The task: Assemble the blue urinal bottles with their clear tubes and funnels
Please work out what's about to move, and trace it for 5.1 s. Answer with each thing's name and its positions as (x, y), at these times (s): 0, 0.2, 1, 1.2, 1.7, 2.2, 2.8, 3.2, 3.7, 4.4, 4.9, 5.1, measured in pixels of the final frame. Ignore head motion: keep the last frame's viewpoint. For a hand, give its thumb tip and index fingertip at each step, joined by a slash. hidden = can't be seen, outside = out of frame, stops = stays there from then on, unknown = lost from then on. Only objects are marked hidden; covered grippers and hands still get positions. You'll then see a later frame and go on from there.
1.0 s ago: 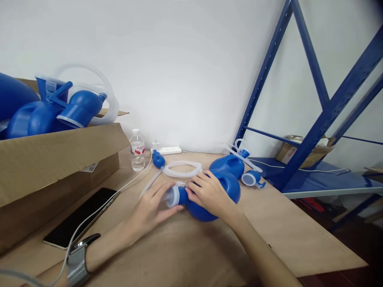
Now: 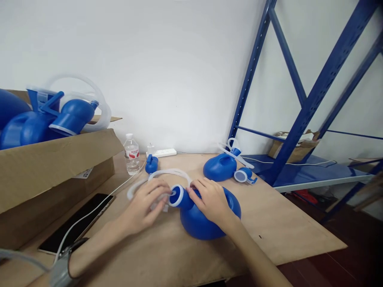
white bottle-mouth ring: (177, 195) (177, 194) (178, 196) (178, 197) (175, 201) (174, 201) (173, 201) (172, 203) (173, 201) (174, 200) (174, 199) (161, 200)
left hand: (164, 194)/(171, 189) (178, 202)/(178, 202) (183, 205)/(166, 211) (180, 206)/(166, 214) (164, 212)/(167, 216) unknown
right hand: (188, 186)/(191, 190) (189, 186)/(191, 190) (187, 188)/(190, 193) (187, 187)/(190, 193) (188, 186)/(190, 193) (179, 208)/(178, 187) (174, 212)/(174, 190) (173, 212)/(171, 190) (172, 213)/(174, 193) (173, 212)/(174, 194) (168, 215)/(174, 195) (171, 205)/(179, 189)

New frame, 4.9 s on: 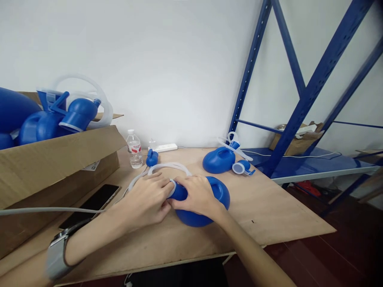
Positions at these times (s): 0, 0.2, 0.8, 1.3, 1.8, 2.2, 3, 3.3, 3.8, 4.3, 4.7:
blue urinal bottle: (201, 203) (203, 197) (181, 159) (188, 151) stops
blue funnel with handle: (152, 158) (152, 158) (152, 158) (152, 158) (146, 158) (162, 161) (167, 188) stops
clear tube with cap: (163, 167) (163, 167) (163, 167) (163, 167) (163, 167) (171, 176) (175, 184) (177, 184) stops
white bottle-mouth ring: (171, 187) (159, 187) (160, 191) (160, 193) hidden hidden hidden hidden hidden hidden hidden
clear funnel lid with strap: hidden hidden hidden hidden hidden (149, 152) (153, 183) (149, 181) hidden hidden hidden
left hand: (162, 200)/(164, 200) (158, 189)/(156, 192) (162, 188)/(161, 195) (163, 198)/(161, 196) (155, 192)/(157, 193) (151, 180)/(153, 177) (155, 180)/(157, 179) (155, 178)/(153, 176) (153, 181)/(163, 179) (155, 185)/(158, 187) (157, 180)/(162, 182)
right hand: (167, 202)/(173, 185) (169, 193)/(177, 180) (167, 139)/(178, 139) (177, 144)/(178, 138) (141, 160)/(148, 155) (165, 163)/(162, 151) (164, 193)/(162, 181) (167, 191)/(166, 186) (163, 192)/(162, 181) (164, 193)/(162, 182) (164, 193)/(165, 189)

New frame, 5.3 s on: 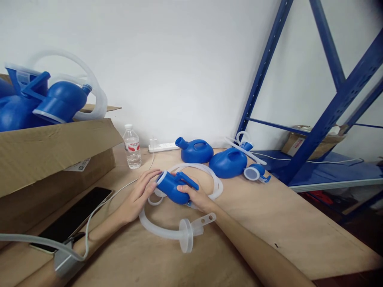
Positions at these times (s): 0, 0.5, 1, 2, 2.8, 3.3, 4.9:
blue funnel with handle: (176, 188) (175, 199) (177, 186) (171, 192) (175, 193) (178, 192) (173, 194)
white funnel-mouth ring: (161, 178) (157, 194) (152, 184) (154, 185) (161, 185) (160, 187) (156, 189)
clear funnel lid with strap: (156, 198) (155, 198) (155, 198) hidden (155, 200) (154, 198) (152, 187)
left hand: (155, 183)/(163, 174) (162, 202)/(147, 205) (158, 184)/(147, 193) (164, 195)/(159, 170) (171, 198)/(163, 168) (152, 179)/(155, 164) (154, 177)/(156, 180)
right hand: (175, 187)/(171, 175) (174, 200)/(166, 188) (178, 186)/(174, 175) (171, 190)/(169, 181) (178, 186)/(171, 179) (176, 189)/(171, 180) (172, 191)/(169, 183)

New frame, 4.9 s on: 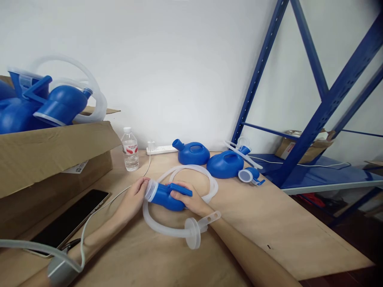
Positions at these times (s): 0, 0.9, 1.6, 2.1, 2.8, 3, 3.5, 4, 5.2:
blue funnel with handle: (170, 196) (171, 196) (173, 197) (168, 201) (169, 201) (165, 200) (165, 202) (166, 204) (165, 208)
clear funnel lid with strap: (150, 190) hidden (155, 194) (149, 200) (152, 193) (149, 193) (149, 203) (151, 204) (150, 215)
right hand: (169, 193)/(166, 186) (172, 188)/(166, 183) (174, 190)/(163, 186) (167, 199)/(159, 192) (182, 193)/(168, 176) (174, 193)/(166, 182) (166, 184)/(160, 183) (165, 200)/(161, 182) (167, 206)/(158, 192)

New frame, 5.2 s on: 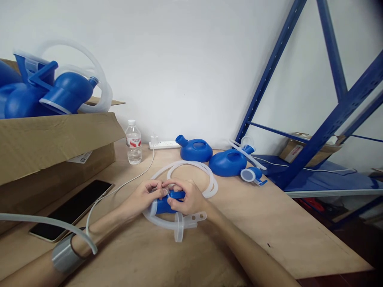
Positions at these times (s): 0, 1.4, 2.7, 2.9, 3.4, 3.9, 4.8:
blue urinal bottle: (196, 150) (196, 150) (189, 142) (198, 123) (245, 223) (244, 237) (238, 233)
blue funnel with handle: (169, 203) (171, 189) (166, 202) stops
clear tube with cap: (183, 192) (175, 183) stops
white bottle-mouth ring: hidden hidden (152, 169) (152, 170) (171, 176) (201, 198) (197, 196)
clear funnel lid with strap: (154, 208) (155, 188) (147, 203) stops
left hand: (170, 190)/(156, 196) (153, 198)/(161, 178) (151, 172)/(151, 165) (150, 172)/(150, 164) (171, 182)/(174, 165) (212, 212)/(203, 184) (209, 174)/(210, 193)
right hand: (170, 200)/(162, 186) (185, 245)/(175, 211) (187, 138)/(192, 133) (200, 122)/(207, 112) (234, 202)/(223, 186) (232, 237)/(214, 198) (223, 220)/(209, 193)

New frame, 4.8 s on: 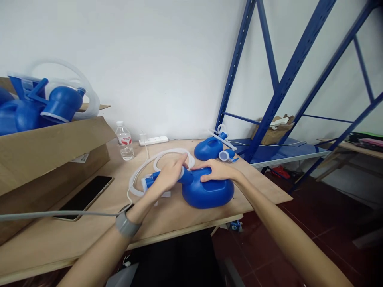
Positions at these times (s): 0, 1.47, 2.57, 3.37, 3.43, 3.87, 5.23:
clear tube with cap: (164, 163) hidden (163, 159) (171, 157) (172, 157) (172, 157) (175, 159)
right hand: (198, 183)/(189, 169) (181, 185)/(181, 166) (181, 184)/(182, 170) (194, 179)/(189, 172) stops

